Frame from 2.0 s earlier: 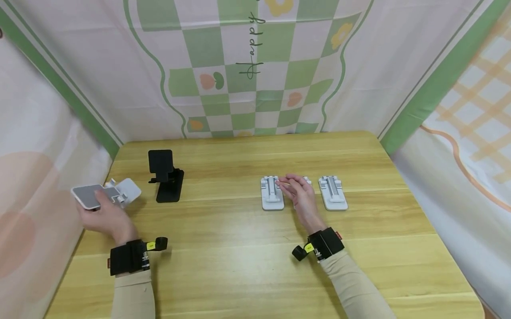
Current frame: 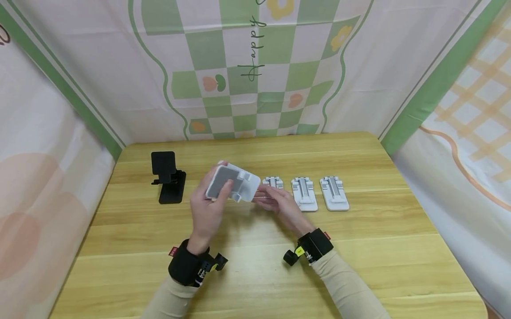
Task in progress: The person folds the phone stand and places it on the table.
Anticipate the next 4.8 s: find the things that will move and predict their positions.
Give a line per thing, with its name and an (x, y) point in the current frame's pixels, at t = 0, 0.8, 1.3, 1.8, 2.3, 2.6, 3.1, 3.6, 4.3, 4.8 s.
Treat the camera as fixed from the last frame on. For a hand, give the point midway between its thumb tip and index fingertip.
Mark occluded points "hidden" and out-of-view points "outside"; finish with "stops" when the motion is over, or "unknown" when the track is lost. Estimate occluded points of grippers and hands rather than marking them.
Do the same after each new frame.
white folding phone stand: (234, 183) (255, 208) (253, 211) (250, 208) (252, 202) (252, 201) (253, 200) (254, 201) stops
left hand: (236, 174) (266, 197) (266, 199) (266, 192) (262, 191) stops
right hand: (269, 188) (268, 193) (265, 203) (263, 204) (265, 198) (266, 197) (266, 197) (267, 197) (266, 198) (265, 201)

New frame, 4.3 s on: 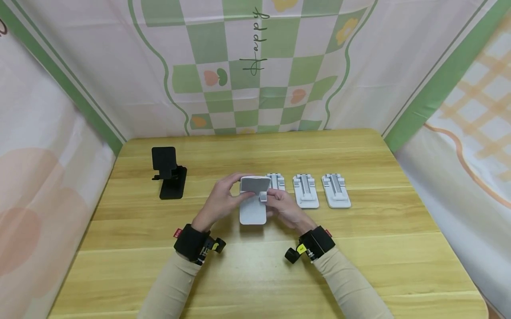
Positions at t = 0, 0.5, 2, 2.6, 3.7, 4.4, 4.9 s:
white folding phone stand: (254, 200) (253, 201) (253, 201) (254, 202) (260, 192) stops
left hand: (262, 187) (261, 186) (261, 182) (266, 185) (270, 201) (270, 208) (271, 209)
right hand: (267, 195) (266, 198) (265, 200) (266, 198) (273, 189) stops

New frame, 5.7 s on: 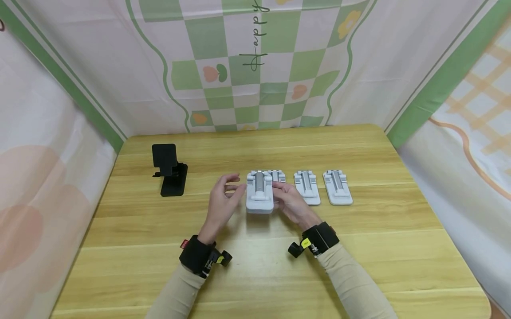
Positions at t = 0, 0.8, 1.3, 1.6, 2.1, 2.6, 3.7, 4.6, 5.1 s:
white folding phone stand: (259, 192) (259, 193) (258, 193) (258, 193) (257, 194) (257, 195) (242, 189) stops
left hand: (251, 180) (258, 187) (257, 187) (257, 187) (257, 188) (257, 189) (241, 184) (247, 181) (246, 185)
right hand: (275, 187) (275, 188) (276, 189) (273, 189) (273, 190) (271, 191) (276, 199) (275, 213) (273, 213)

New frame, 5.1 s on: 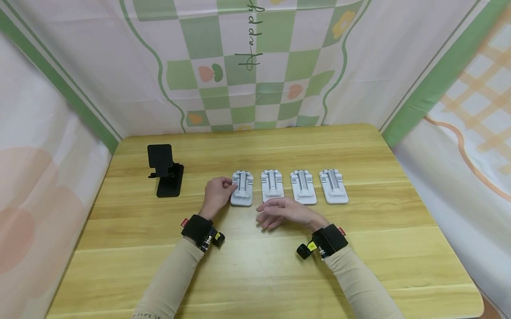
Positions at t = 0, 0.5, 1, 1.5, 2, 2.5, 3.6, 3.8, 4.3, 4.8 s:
black folding phone stand: (165, 171) (165, 171) (165, 171) (165, 171) (165, 171) (165, 171) (165, 171) (165, 171) (167, 168) (182, 164)
left hand: (243, 185) (242, 185) (235, 181) (214, 164) (158, 137) (148, 142) (161, 154) (161, 153) (162, 151) (179, 150)

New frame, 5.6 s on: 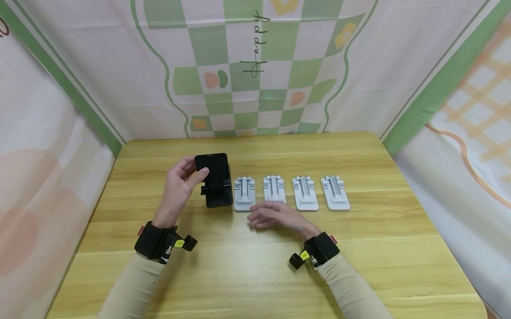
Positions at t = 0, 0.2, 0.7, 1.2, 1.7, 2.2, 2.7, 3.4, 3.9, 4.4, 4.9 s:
black folding phone stand: (216, 180) (224, 183) (243, 192) (251, 196) (253, 198) (254, 198) (254, 198) (253, 199) (253, 199) (253, 201) (252, 203)
left hand: (213, 164) (222, 167) (243, 174) (253, 178) (255, 178) (261, 181) (263, 185) (261, 186) stops
right hand: (263, 211) (262, 208) (265, 196) (267, 194) (266, 198) (267, 200) (268, 200) (266, 200) stops

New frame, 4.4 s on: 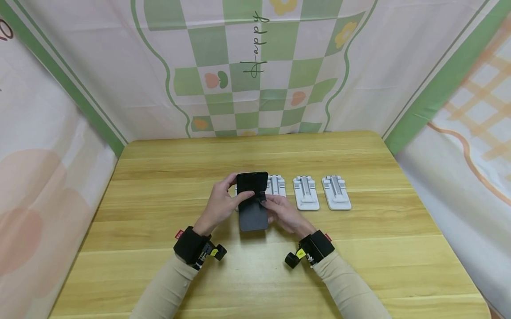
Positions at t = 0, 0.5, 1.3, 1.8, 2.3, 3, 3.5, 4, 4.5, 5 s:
left hand: (260, 185) (259, 185) (258, 185) (258, 177) (260, 181) (261, 184) (261, 185) (265, 192) (266, 202) (266, 206)
right hand: (265, 201) (264, 202) (264, 204) (265, 202) (264, 202) (265, 201) (265, 200) (269, 197) (271, 192) (272, 192)

